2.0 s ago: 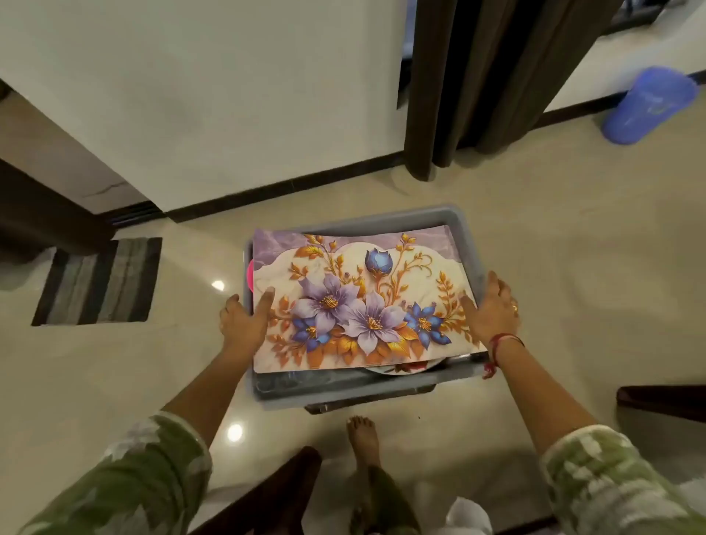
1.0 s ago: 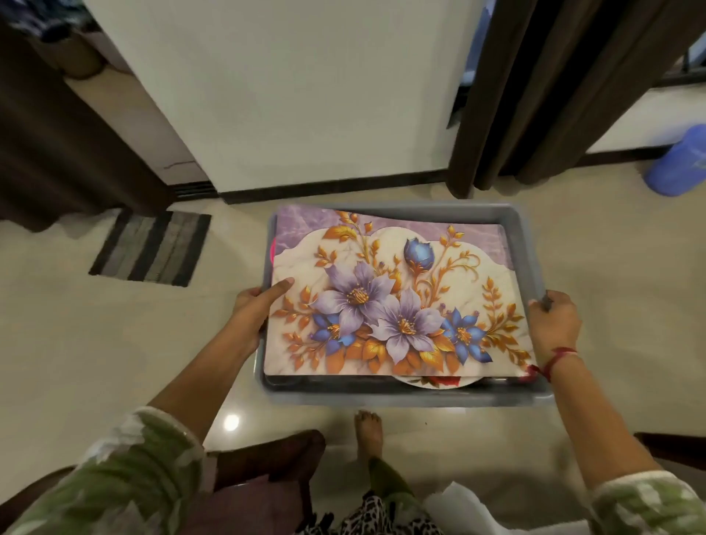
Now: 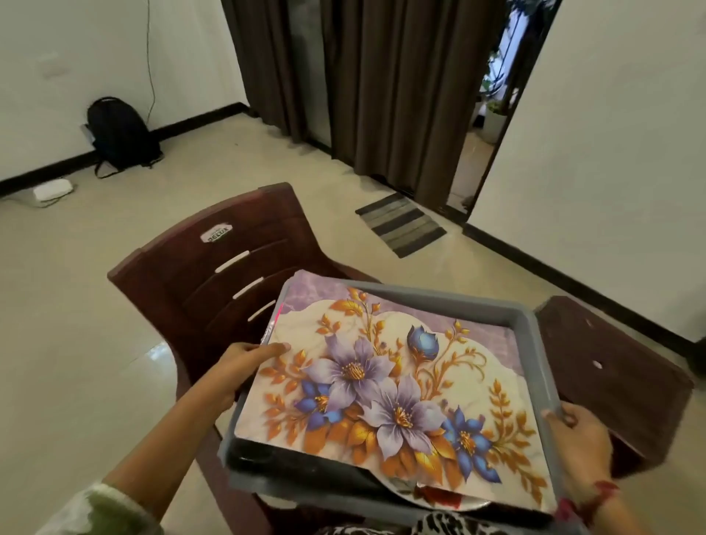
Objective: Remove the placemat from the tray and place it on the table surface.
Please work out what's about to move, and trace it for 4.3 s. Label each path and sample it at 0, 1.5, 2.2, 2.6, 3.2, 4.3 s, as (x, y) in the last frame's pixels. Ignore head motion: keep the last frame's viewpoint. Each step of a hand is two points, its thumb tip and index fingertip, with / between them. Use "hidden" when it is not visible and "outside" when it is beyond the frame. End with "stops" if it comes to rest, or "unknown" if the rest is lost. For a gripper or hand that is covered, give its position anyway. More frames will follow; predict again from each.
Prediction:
grey plastic tray: (403, 403) (334, 450) (348, 453) stops
stack of floral placemats: (397, 392) (341, 405) (342, 404) (350, 405) (335, 374) outside
left hand: (288, 348)/(279, 359) (284, 376)/(273, 387) (287, 375)/(272, 367) (291, 385)/(289, 367) (287, 342)/(307, 317) outside
right hand: (547, 413)/(548, 419) (435, 454)/(438, 461) (409, 444)/(418, 422) (370, 461)/(375, 441) (420, 413)/(433, 398) outside

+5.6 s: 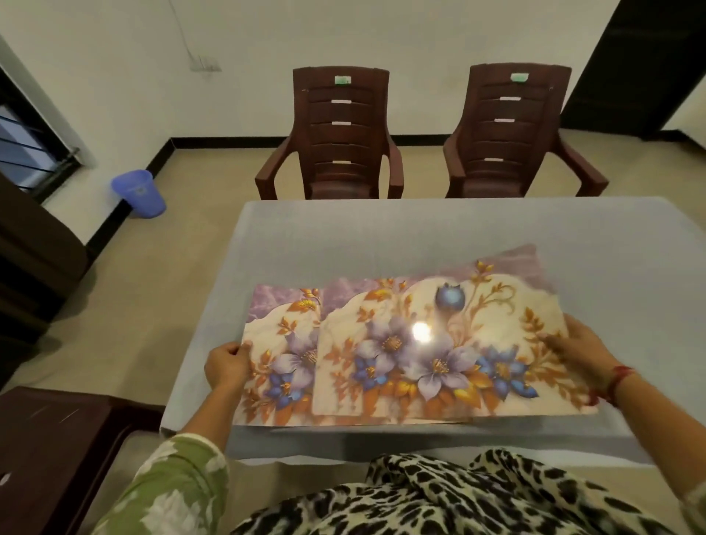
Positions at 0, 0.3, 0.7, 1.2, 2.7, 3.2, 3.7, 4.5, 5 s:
stack of floral placemats: (443, 344) (557, 293) (655, 335) (667, 342) outside outside outside (624, 210) (619, 232)
floral placemat: (298, 359) (357, 344) stops
floral placemat: hidden hidden hidden (624, 367) (651, 331) stops
left hand: (247, 345)/(249, 359) (318, 306)/(310, 300) (522, 316)/(535, 319) (540, 333)/(549, 329) outside outside outside/(704, 183) outside/(693, 256) outside
right hand: (542, 336)/(539, 324) (683, 325)/(671, 314) outside outside outside outside outside (594, 148)/(591, 145) (568, 182)/(558, 184)

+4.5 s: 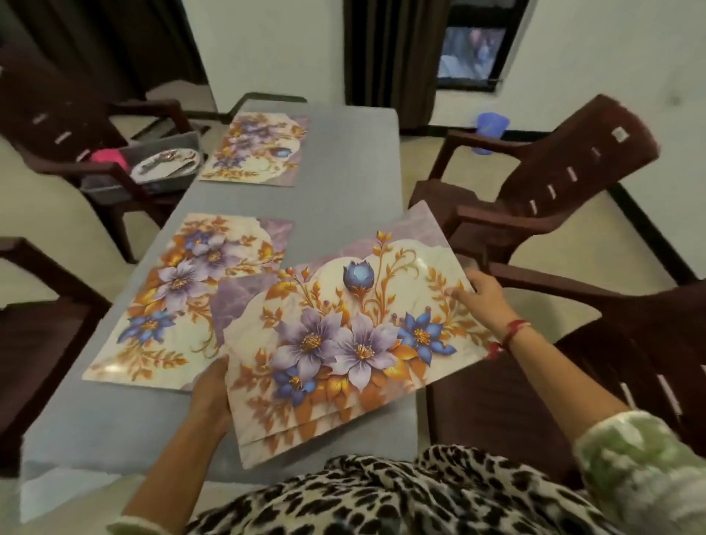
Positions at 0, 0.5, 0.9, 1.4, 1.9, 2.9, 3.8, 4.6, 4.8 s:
stack of floral placemats: (353, 336) (322, 337) (326, 315) (339, 284) (321, 203) (362, 132) (325, 142) stops
floral placemat: (190, 292) (190, 292) (190, 292) (190, 292) (190, 292) (190, 292) (190, 292) (211, 290) (202, 309)
floral placemat: hidden hidden hidden hidden (394, 249) (361, 139) (361, 139) (345, 274) (349, 288)
left hand: (235, 360)/(252, 354) (226, 419)/(233, 414) (277, 417)/(209, 398) (312, 413)/(247, 419) (283, 354)/(258, 366) (349, 184)/(317, 182) (306, 211)/(297, 215) (337, 261)/(310, 297) (350, 253)/(317, 304)
right hand: (446, 291)/(448, 283) (386, 261)/(385, 252) (367, 241)/(361, 235) (340, 231)/(330, 230) (355, 151)/(342, 146) (353, 116)/(352, 106) (294, 161)/(280, 151) (293, 214)/(270, 211) (272, 240)/(249, 240)

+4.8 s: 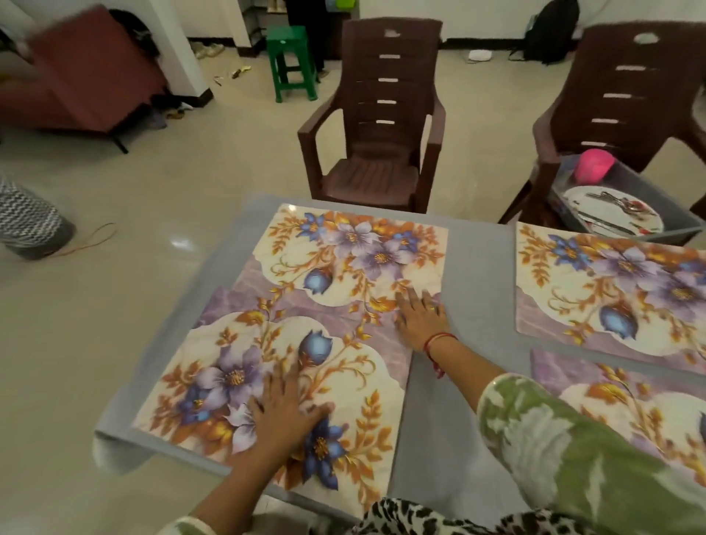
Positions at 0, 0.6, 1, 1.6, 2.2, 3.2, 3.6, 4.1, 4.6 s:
stack of floral placemats: (629, 414) (629, 414) (629, 414) (629, 414) (629, 414) (647, 493) (609, 451) stops
floral placemat: (344, 265) (341, 249) (340, 250) (333, 245) stops
floral placemat: (281, 392) (284, 388) (285, 392) (264, 376) (264, 376) (264, 376) (264, 376) hidden hidden
left hand: (332, 403)/(288, 357) (326, 396)/(285, 357) (318, 388)/(275, 354) (273, 356)/(246, 330) (337, 381)/(319, 348) (540, 390)/(511, 357) (637, 392)/(609, 356) outside outside
right hand: (397, 313)/(399, 288) (383, 298)/(386, 275) (382, 294)/(388, 267) (508, 359)/(520, 334) (602, 406)/(619, 380) (661, 491)/(666, 447) outside outside outside

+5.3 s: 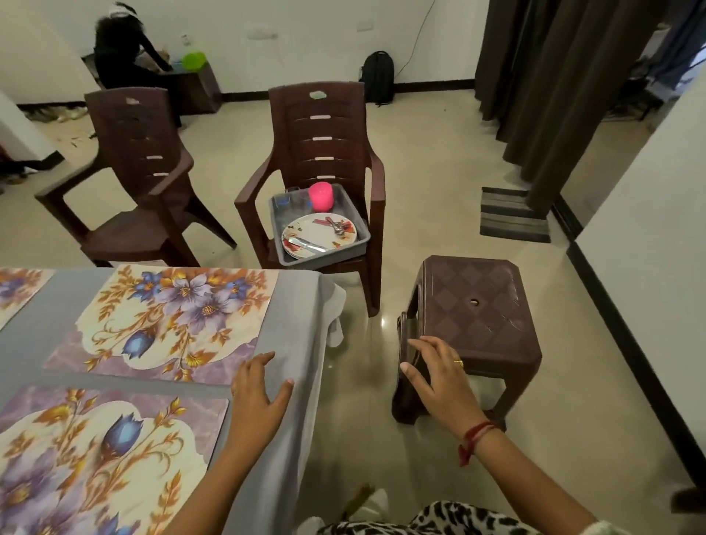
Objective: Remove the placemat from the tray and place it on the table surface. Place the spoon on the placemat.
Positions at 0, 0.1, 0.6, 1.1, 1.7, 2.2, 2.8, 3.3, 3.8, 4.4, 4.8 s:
bunch of steel spoons: (334, 226) (334, 226) (334, 226) (334, 226) (334, 226) (329, 221) (318, 213) (273, 183) (222, 205) (183, 300) (194, 318)
steel spoon: hidden hidden hidden hidden hidden hidden hidden hidden (223, 189) (160, 248) (121, 301)
left hand: (291, 380)/(275, 355) (288, 364)/(272, 342) (246, 272)/(237, 269) (239, 269)/(232, 269) (286, 214)/(278, 221) (289, 229)/(282, 229) (310, 198)/(299, 196) (274, 177)/(281, 177) (223, 192)/(235, 194) (183, 284)/(181, 282) (189, 308)/(183, 300)
right hand: (405, 364)/(409, 340) (397, 342)/(403, 324) (338, 248)/(342, 239) (306, 227)/(307, 221) (339, 215)/(340, 220) (329, 225)/(335, 227) (318, 193)/(317, 197) (265, 154)/(258, 150) (220, 197)/(225, 200) (162, 246)/(163, 245) (123, 307)/(116, 310)

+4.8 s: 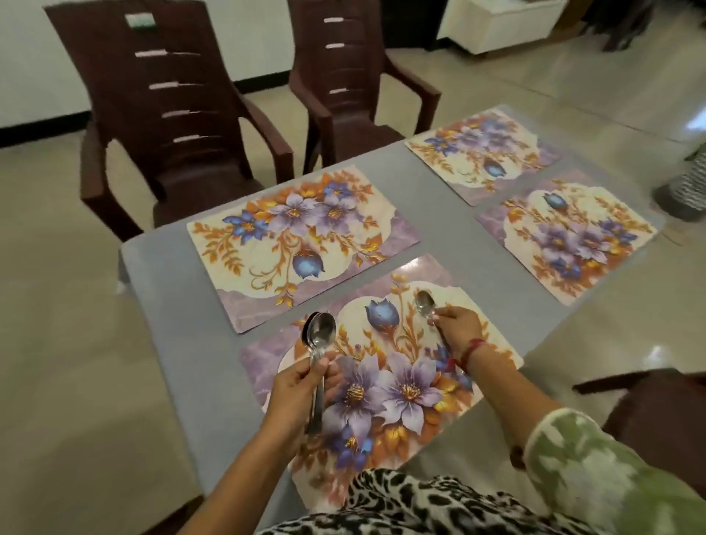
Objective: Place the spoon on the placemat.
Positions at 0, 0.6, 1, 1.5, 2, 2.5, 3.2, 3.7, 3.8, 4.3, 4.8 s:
bunch of steel spoons: (318, 359) (378, 331) (413, 316) (450, 276) (557, 224) (569, 223) (589, 183) (659, 157) (670, 149) (650, 126) (597, 95)
steel spoon: hidden hidden hidden (518, 249) (602, 202) (598, 204) (592, 205) stops
steel spoon: hidden hidden hidden hidden hidden hidden (654, 163) outside outside outside (623, 74)
left hand: (325, 360)/(336, 361) (391, 325)/(396, 322) (427, 314)/(437, 310) (465, 270)/(471, 269) (564, 217)/(575, 217) (578, 214)/(579, 212) (603, 175)/(610, 173) (659, 146)/(676, 150) (671, 139)/(687, 141) (650, 117)/(655, 111) (599, 85)/(594, 81)
right hand: (430, 322)/(428, 315) (436, 308)/(426, 301) (435, 299)/(431, 303) (521, 239)/(522, 239) (603, 199)/(601, 206) (607, 183)/(606, 186) (654, 179)/(661, 180) outside outside outside (628, 78)/(626, 75)

